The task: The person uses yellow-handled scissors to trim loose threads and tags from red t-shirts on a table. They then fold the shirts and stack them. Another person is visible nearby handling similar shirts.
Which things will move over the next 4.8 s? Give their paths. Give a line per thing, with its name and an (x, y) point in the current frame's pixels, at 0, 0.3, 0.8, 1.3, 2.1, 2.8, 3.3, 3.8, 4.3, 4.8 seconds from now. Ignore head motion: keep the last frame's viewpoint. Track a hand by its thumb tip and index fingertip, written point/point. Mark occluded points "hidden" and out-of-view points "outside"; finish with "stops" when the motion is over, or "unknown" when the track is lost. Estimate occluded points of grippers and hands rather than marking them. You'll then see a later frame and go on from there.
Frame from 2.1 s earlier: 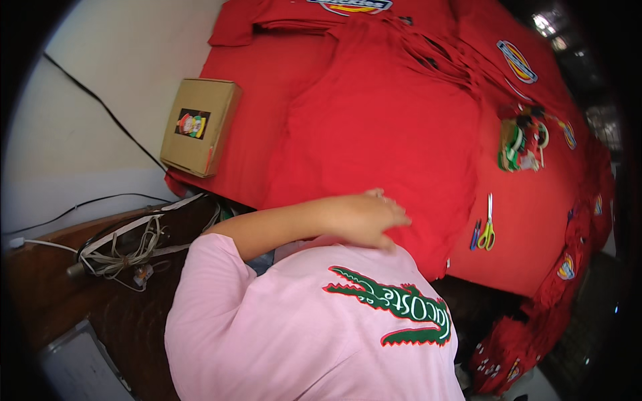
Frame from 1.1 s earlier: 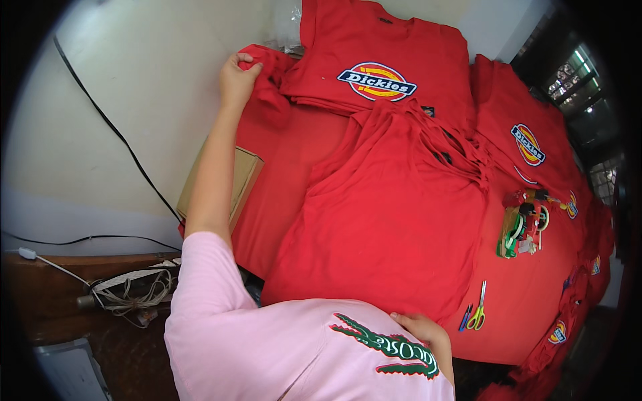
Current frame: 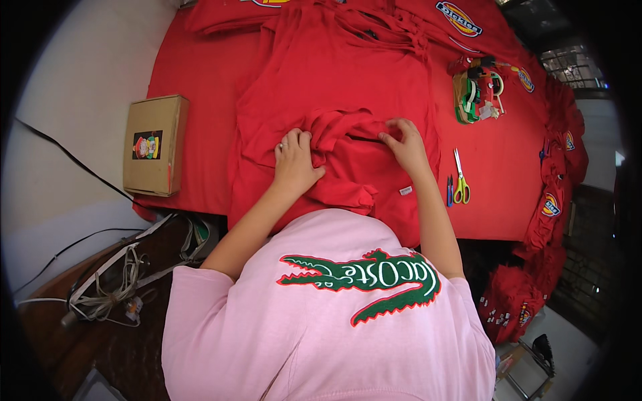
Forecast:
red sleeveless shirt: (346, 165) (313, 149) (307, 156) (346, 161) outside (407, 245) (342, 186) (346, 175) (324, 211) (355, 165)
left hand: (319, 163)/(307, 138) (251, 119)/(253, 110) (321, 156)/(322, 130) (437, 43)/(432, 10) unknown
right hand: (390, 128)/(396, 120) (481, 90)/(472, 88) (377, 161)/(386, 140) (359, 200)/(350, 160) unknown

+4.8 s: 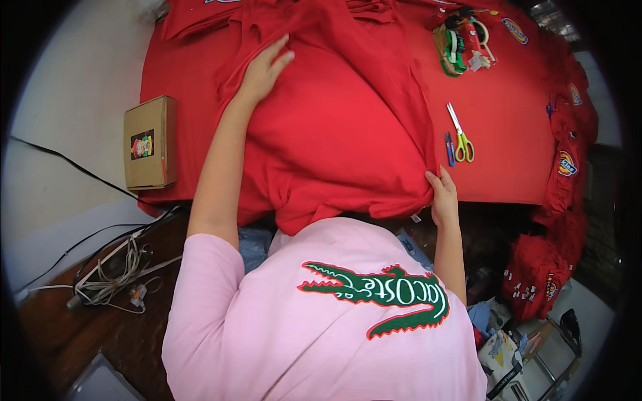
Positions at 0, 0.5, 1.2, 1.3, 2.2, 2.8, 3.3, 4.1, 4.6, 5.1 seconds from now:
red sleeveless shirt: (336, 130) (327, 132) (322, 157) (323, 163) (318, 148) (318, 128) (311, 117) (313, 121) (316, 143) (316, 144)
left hand: (292, 55)/(286, 37) (250, 143)/(236, 134) (224, 210)/(228, 207) (226, 218)/(230, 215) (216, 194)/(214, 192) (269, 101)/(258, 90) (245, 63)/(239, 49) (232, 197)/(231, 200) (214, 209)/(218, 205) (222, 214)/(225, 214)
right hand: (428, 172)/(427, 159) (423, 160)/(421, 161) (432, 201)/(425, 200) (427, 208)/(420, 207) (431, 177)/(436, 171) (341, 107)/(333, 84) (350, 63)/(354, 44) (416, 171)/(423, 168) (440, 188)/(441, 185) (438, 196)/(434, 192)

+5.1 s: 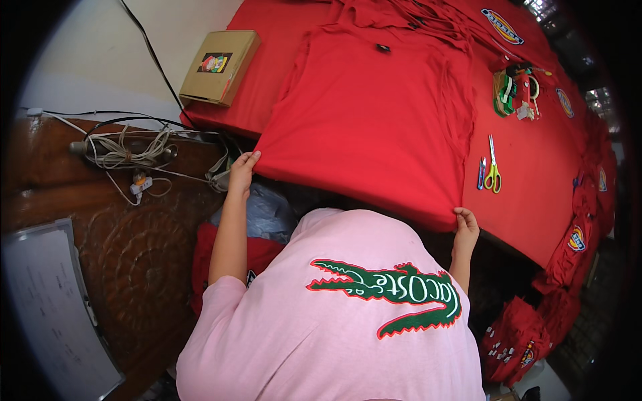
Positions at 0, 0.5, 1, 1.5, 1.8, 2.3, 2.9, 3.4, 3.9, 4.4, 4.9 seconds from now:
red sleeveless shirt: (369, 125) (370, 129) (370, 125) (370, 131) (373, 130) (405, 46) (394, 106) (435, 164) (423, 46) (223, 36) (222, 69)
left hand: (259, 151)/(260, 153) (255, 152)/(257, 152) (261, 56)/(261, 55) (294, 59)/(293, 64) (300, 58)/(299, 61) outside (189, 4)/outside (460, 128)/(464, 112) outside (216, 100)/(216, 98) (228, 108)/(216, 112)
right hand: (460, 212)/(458, 207) (454, 217)/(450, 212) (497, 148)/(496, 137) (474, 130)/(472, 122) (477, 133)/(475, 125) (578, 136)/(586, 121) (608, 191)/(609, 179) (474, 121)/(500, 69) (494, 17)/(491, 10) (184, 55)/(156, 58) (381, 101)/(372, 87)

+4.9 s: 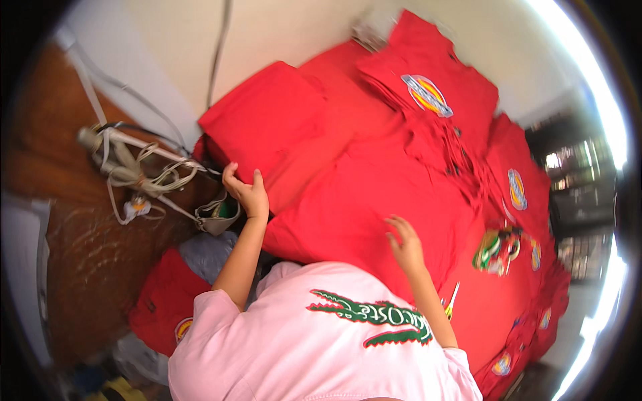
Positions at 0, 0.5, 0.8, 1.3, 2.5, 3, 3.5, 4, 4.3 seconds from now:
red tank top: (371, 206) (371, 206) (377, 222) (362, 239) (380, 219) (380, 217) (365, 251) (376, 238) (376, 238)
stack of red tank tops: (381, 200) (381, 200) (381, 200) (381, 200) (381, 200) (375, 211) (365, 235) (380, 220) (380, 220)
left hand: (252, 168)/(239, 165) (329, 196)/(323, 174) (320, 185)/(311, 183) (268, 213)/(259, 214) (406, 114)/(400, 105) (314, 207)/(298, 191) (297, 237)/(288, 217) (362, 263)/(375, 243) (380, 220)/(394, 200)
right hand: (391, 235)/(390, 220) (420, 311)/(423, 310) (416, 297)/(417, 302) (396, 338)/(398, 340) (475, 202)/(478, 207) (406, 296)/(419, 302) (396, 332)/(407, 329) (364, 279)/(376, 261) (411, 247)/(426, 232)

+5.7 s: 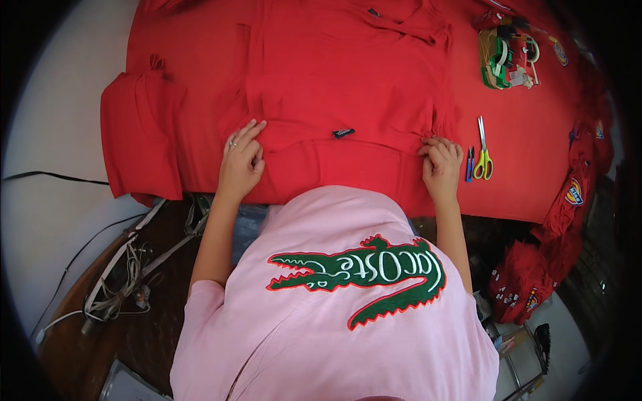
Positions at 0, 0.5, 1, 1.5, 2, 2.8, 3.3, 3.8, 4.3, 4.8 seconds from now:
red tank top: (341, 150) (342, 138) (341, 138) (342, 137) (356, 131) (364, 134) (362, 133) (355, 128) stops
left hand: (259, 154)/(253, 154) (308, 119)/(308, 111) (308, 104)/(306, 101) (310, 106)/(307, 104) (334, 104)/(333, 102) (330, 104)/(325, 96) (322, 108)/(322, 100) (329, 103)/(329, 96) stops
right hand: (427, 157)/(427, 152) (380, 121)/(384, 119) (382, 110)/(386, 113) (381, 111)/(386, 115) (429, 105)/(422, 109) (519, 81)/(518, 83) (533, 83)/(535, 84) (534, 84)/(529, 81) (530, 80)/(531, 78) (519, 85)/(530, 85)

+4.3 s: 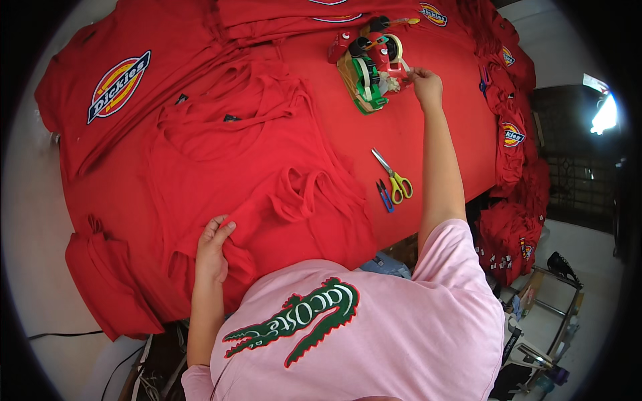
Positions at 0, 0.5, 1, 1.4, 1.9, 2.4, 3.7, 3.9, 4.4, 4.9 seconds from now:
red tank top: (269, 226) (268, 224) (259, 204) (253, 214) (259, 204) (262, 214) (273, 252) stops
red tank top: (229, 162) (229, 162) (229, 162) (229, 162) (229, 162) (229, 162) (241, 176) (238, 176) (235, 178) (258, 225)
small piece of white tape: hidden (405, 84) (264, 167) (225, 187) (225, 178) (237, 204) hidden hidden hidden hidden
left hand: (232, 224)/(229, 216) (229, 225)/(230, 217) (210, 173)/(217, 170) (210, 172)/(219, 167) (201, 179)/(211, 173) (211, 213)/(209, 200) (154, 128)/(155, 130) (146, 128)/(148, 130) (140, 141)/(143, 142) (212, 285)/(212, 281)
right hand: (409, 73)/(410, 69) (403, 84)/(414, 76) (270, 163)/(272, 142) (232, 183)/(231, 166) (259, 163)/(269, 147) (252, 198)/(240, 178) (294, 85)/(291, 83) (295, 82)/(292, 79) (297, 88)/(296, 84) (333, 223)/(325, 219)

